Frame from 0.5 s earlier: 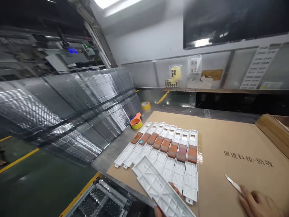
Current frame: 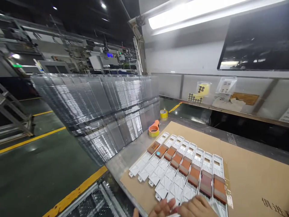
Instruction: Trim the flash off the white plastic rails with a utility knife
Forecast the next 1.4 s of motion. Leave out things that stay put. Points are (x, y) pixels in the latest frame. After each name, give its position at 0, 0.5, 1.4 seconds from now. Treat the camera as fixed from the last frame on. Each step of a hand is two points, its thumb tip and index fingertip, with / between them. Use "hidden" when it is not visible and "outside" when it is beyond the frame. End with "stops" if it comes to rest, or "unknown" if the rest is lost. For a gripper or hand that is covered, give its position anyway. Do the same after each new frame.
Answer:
white ribbed plastic rail: (157, 191) (137, 165) hidden
orange-brown block with blue sticker: (162, 151) (160, 151) (162, 144)

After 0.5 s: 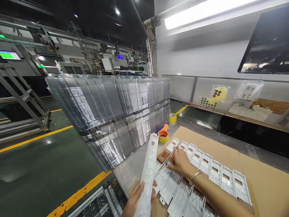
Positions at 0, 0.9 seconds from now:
orange-brown block with blue sticker: (171, 161) (175, 153)

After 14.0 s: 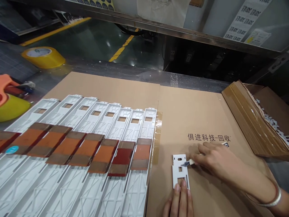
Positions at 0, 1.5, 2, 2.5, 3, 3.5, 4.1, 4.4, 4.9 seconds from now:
utility knife with cream handle: (195, 160) (185, 192) (186, 191) (185, 189) (191, 181) (186, 162) (190, 161) (195, 164) (195, 169)
right hand: (197, 156)/(191, 159) (185, 175)/(181, 171) (185, 175)/(181, 170) (184, 172)/(180, 170) (189, 169)/(184, 171) (188, 166)/(184, 164) (191, 166)/(184, 166) (196, 167)/(192, 165) (199, 170)/(196, 170)

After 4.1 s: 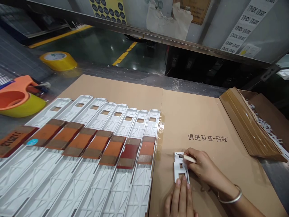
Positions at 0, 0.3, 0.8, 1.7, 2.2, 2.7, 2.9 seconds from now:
utility knife with cream handle: (190, 159) (194, 160) (194, 166) (194, 158) (186, 146) (185, 136) (195, 148)
left hand: (196, 208)/(190, 185) (196, 208)/(189, 185) (193, 206)/(189, 185) (191, 204)/(189, 185) (189, 199)/(191, 187) (190, 204)/(190, 188) (192, 208)/(190, 187)
right hand: (190, 163)/(184, 162) (196, 162)/(192, 161) (198, 166)/(196, 167) (193, 156)/(199, 158) (183, 149)/(189, 146) (181, 149)/(185, 151) (192, 152)/(198, 151)

